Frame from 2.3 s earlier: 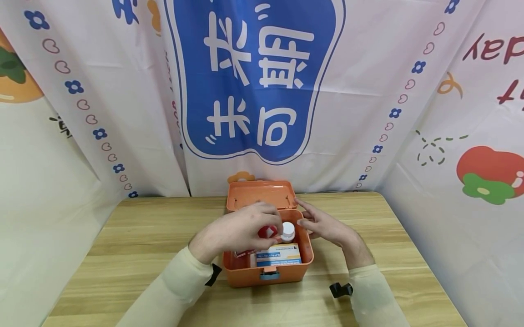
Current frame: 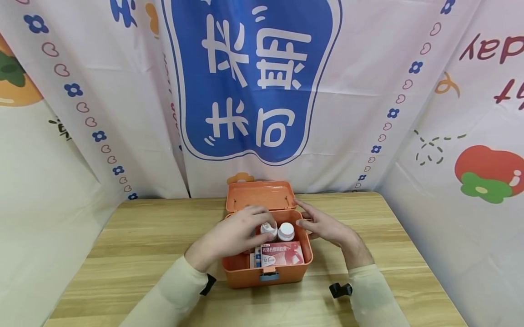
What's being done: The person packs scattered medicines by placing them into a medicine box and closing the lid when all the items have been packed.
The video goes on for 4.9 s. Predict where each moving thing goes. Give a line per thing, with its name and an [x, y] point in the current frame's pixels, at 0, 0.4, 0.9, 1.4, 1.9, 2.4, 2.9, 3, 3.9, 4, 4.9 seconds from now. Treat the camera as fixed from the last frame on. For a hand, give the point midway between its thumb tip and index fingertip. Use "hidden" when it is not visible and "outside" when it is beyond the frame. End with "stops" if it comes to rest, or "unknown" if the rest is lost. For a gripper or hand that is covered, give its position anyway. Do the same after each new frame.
left hand: [267, 233] [251, 225] [236, 215] [224, 203] [216, 204] [220, 205] [221, 204] [221, 203] [219, 194] stops
right hand: [288, 209] [288, 209] [288, 209] [289, 201] [293, 198] [287, 198] [287, 197] [287, 196] [289, 187] [289, 187] [293, 181]

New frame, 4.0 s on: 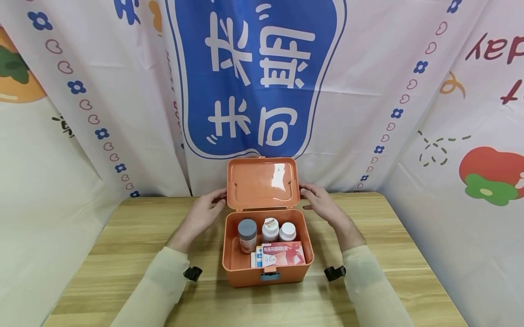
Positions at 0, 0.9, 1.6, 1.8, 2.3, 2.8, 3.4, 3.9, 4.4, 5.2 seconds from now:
orange medicine box with hinged lid: [267, 241] [267, 239] [267, 241] [267, 241] [268, 240] [268, 240] [267, 241] [267, 241] [267, 232] [266, 230]
pink and red medicine carton: [283, 253] [283, 253] [283, 253] [283, 253] [283, 253] [283, 253] [283, 253] [283, 253] [281, 245] [280, 238]
right hand: [291, 186] [295, 181] [296, 182] [295, 182] [295, 184] [295, 187] [292, 196] [292, 198] [291, 192] [288, 192]

